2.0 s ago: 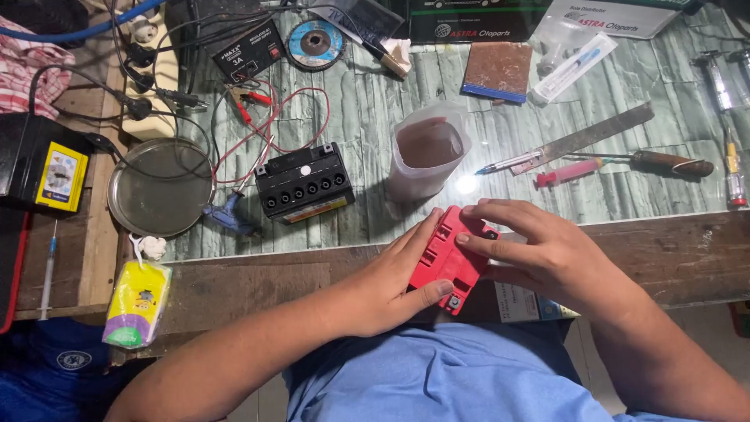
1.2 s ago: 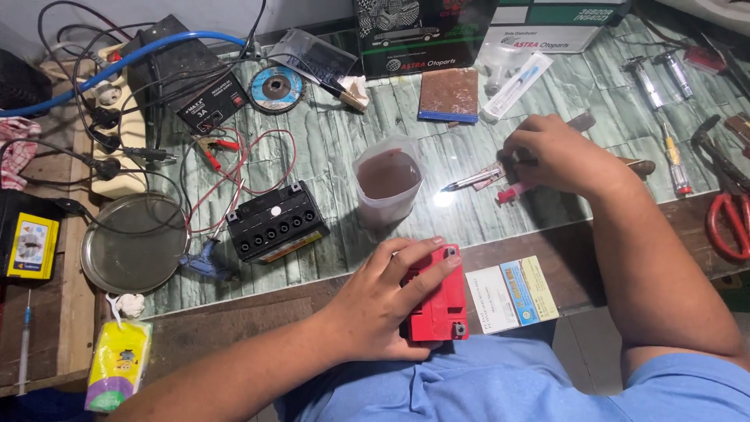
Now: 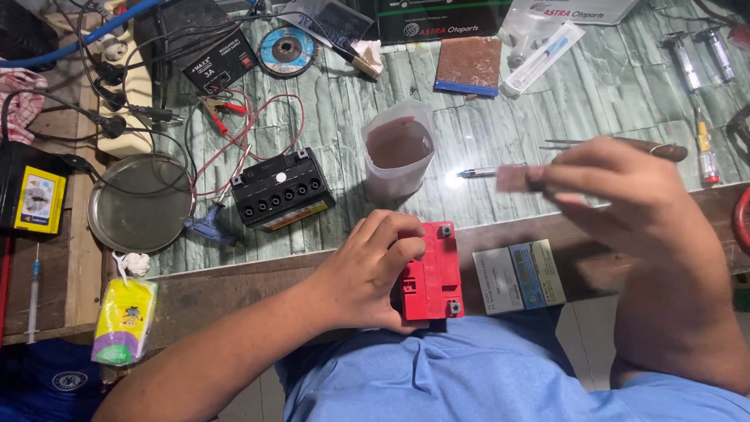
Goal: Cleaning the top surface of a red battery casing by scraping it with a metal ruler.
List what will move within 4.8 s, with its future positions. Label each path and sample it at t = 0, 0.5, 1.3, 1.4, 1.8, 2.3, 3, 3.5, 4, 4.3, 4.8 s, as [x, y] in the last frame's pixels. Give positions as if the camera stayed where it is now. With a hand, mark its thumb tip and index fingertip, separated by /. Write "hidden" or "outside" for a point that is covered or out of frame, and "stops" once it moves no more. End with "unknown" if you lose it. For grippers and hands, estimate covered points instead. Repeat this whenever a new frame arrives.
metal ruler: [592, 185] [551, 240] [533, 231] [542, 221] [560, 233] [550, 247] [552, 241] [530, 198] [509, 179] [507, 181] [507, 194]
left hand: [429, 322]/[422, 249] [403, 270]/[394, 222] [418, 251]/[436, 227] [417, 248]/[435, 231] [414, 263]/[430, 231] [418, 266]/[429, 225] [416, 264]/[429, 219] stops
right hand: [548, 196]/[537, 172] [500, 274]/[457, 250] [492, 254]/[462, 213] [498, 244]/[484, 192] [663, 191]/[650, 183] [599, 243]/[590, 233] [625, 248]/[536, 252] [561, 179]/[510, 202] [519, 152]/[494, 190] [514, 155]/[493, 183] [492, 183]/[489, 193]

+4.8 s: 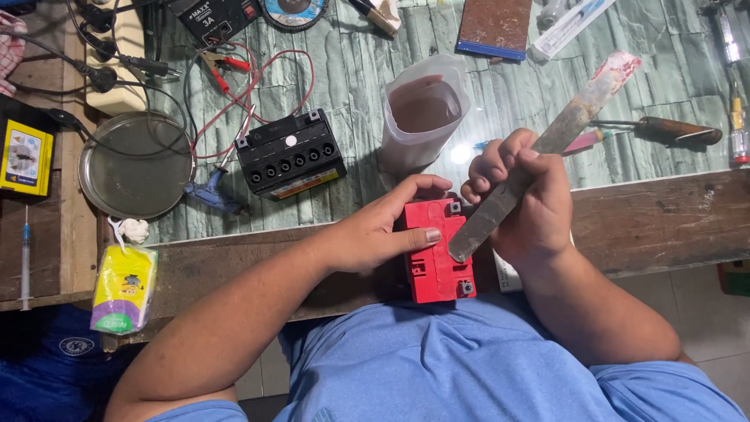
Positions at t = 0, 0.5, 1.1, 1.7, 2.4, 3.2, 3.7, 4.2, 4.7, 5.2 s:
metal ruler: [540, 162] [531, 165] [586, 212] [602, 246] [598, 216] [616, 194] [712, 180] [573, 222] [596, 218] [597, 210]
left hand: [439, 235]/[449, 188] [437, 234]/[450, 195] [437, 236]/[449, 197] [432, 222]/[451, 196] stops
right hand: [521, 151]/[516, 162] [479, 226]/[481, 233] [481, 243]/[484, 244] [491, 242]/[489, 227] [471, 223]/[472, 229] [504, 204]/[491, 221] [632, 167]/[689, 93] [544, 246]/[517, 207] [534, 241]/[517, 209] [498, 250]/[474, 214]

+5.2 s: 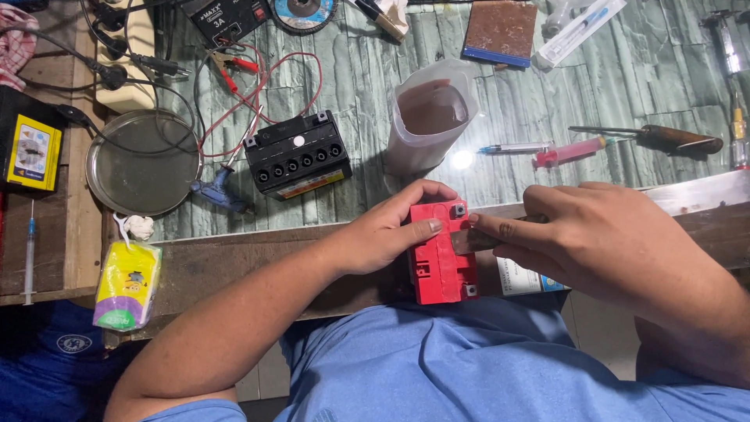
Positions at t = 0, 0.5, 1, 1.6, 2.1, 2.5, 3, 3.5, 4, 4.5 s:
metal ruler: [604, 216] [594, 204] [598, 214] [602, 215] [606, 224] [610, 232] [611, 235] [605, 242] [609, 243] [610, 263]
right hand: [504, 254]/[480, 217] [505, 245]/[481, 220] [503, 253]/[484, 215] [528, 241]/[493, 225] [523, 242]/[490, 234] [502, 259]/[487, 219] [494, 258]/[489, 227] [496, 269]/[494, 242] [498, 274]/[480, 243] [496, 286]/[489, 250]

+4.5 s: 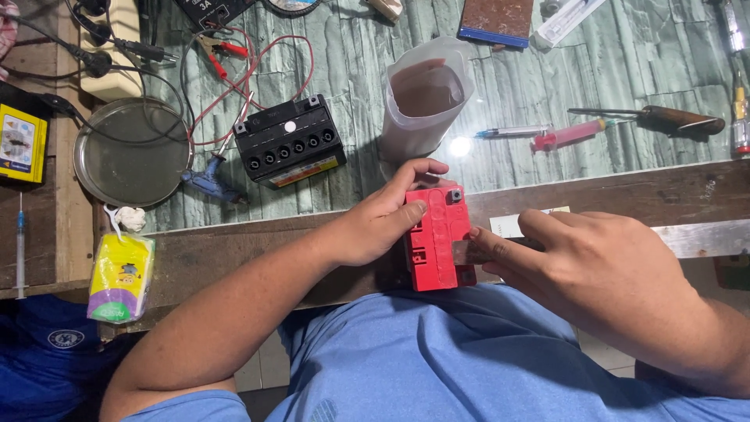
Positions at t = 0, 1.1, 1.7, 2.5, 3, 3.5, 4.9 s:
red battery casing: [439, 238] [438, 239] [422, 238] [413, 251] [420, 254] [423, 246] [426, 246]
metal ruler: [609, 245] [586, 240] [586, 250] [560, 261] [530, 264] [571, 238] [599, 234]
left hand: [427, 202]/[446, 173] [410, 255]/[463, 180] [415, 283]/[391, 207] [424, 246]/[448, 216] [440, 228]/[442, 208] [411, 196]/[407, 197] [412, 188]/[426, 188]
right hand: [493, 270]/[486, 234] [507, 265]/[489, 224] [529, 278]/[501, 248] [506, 293]/[477, 268] [475, 301]/[449, 273] [507, 274]/[508, 248] [506, 252]/[468, 217]

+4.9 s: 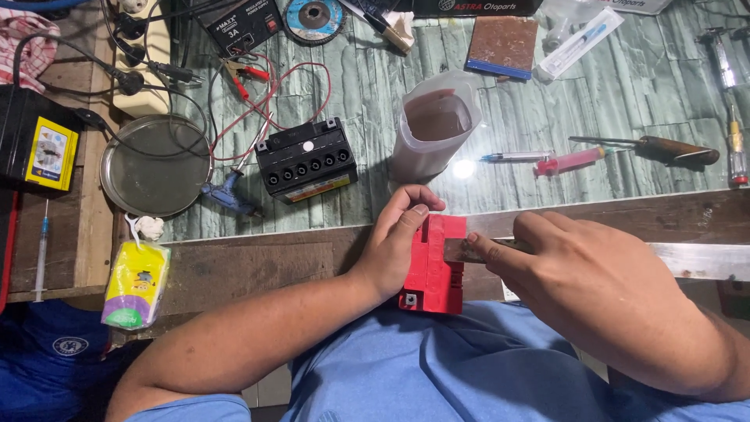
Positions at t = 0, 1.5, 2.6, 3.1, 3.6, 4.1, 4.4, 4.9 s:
metal ruler: [600, 257] [577, 229] [646, 178] [641, 166] [694, 198] [648, 210] [584, 162] [563, 152]
left hand: [422, 207]/[434, 208] [437, 218]/[452, 218] [440, 213]/[448, 216] [428, 206]/[447, 218] [435, 221]/[450, 215] [437, 205]/[452, 211] [433, 197]/[454, 209] [433, 198]/[455, 211]
right hand: [511, 271]/[474, 236] [505, 252]/[488, 228] [611, 193]/[682, 189] [634, 161]/[666, 141] [656, 200]/[611, 166] [593, 249]/[543, 241] [538, 195]/[523, 204] [506, 182]/[498, 196]

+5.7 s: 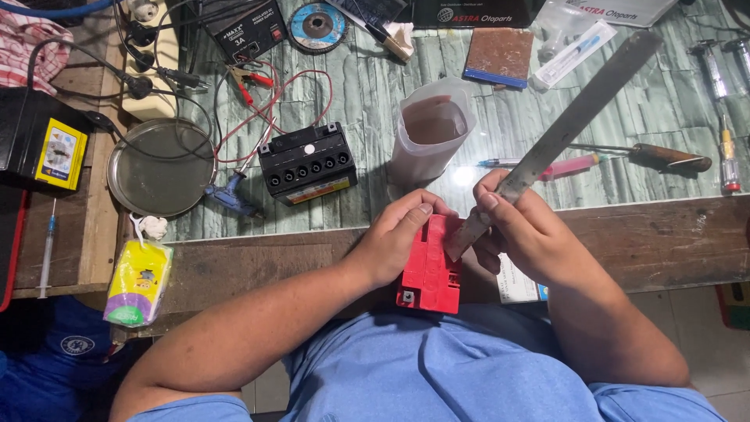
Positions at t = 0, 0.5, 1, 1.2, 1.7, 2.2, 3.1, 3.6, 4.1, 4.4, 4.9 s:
metal ruler: [551, 148] [532, 131] [546, 150] [538, 154] [546, 171] [542, 195] [563, 197] [557, 202] [569, 208] [576, 203] [568, 189]
right hand: [481, 195]/[467, 212] [455, 214]/[458, 221] [478, 194]/[476, 208] [483, 195]/[475, 210] [487, 203]/[482, 213] [489, 218]/[482, 216] [484, 238]/[480, 226] [481, 240]/[478, 223] [486, 242]/[488, 230] [488, 245]/[491, 235] [477, 249]/[473, 241]

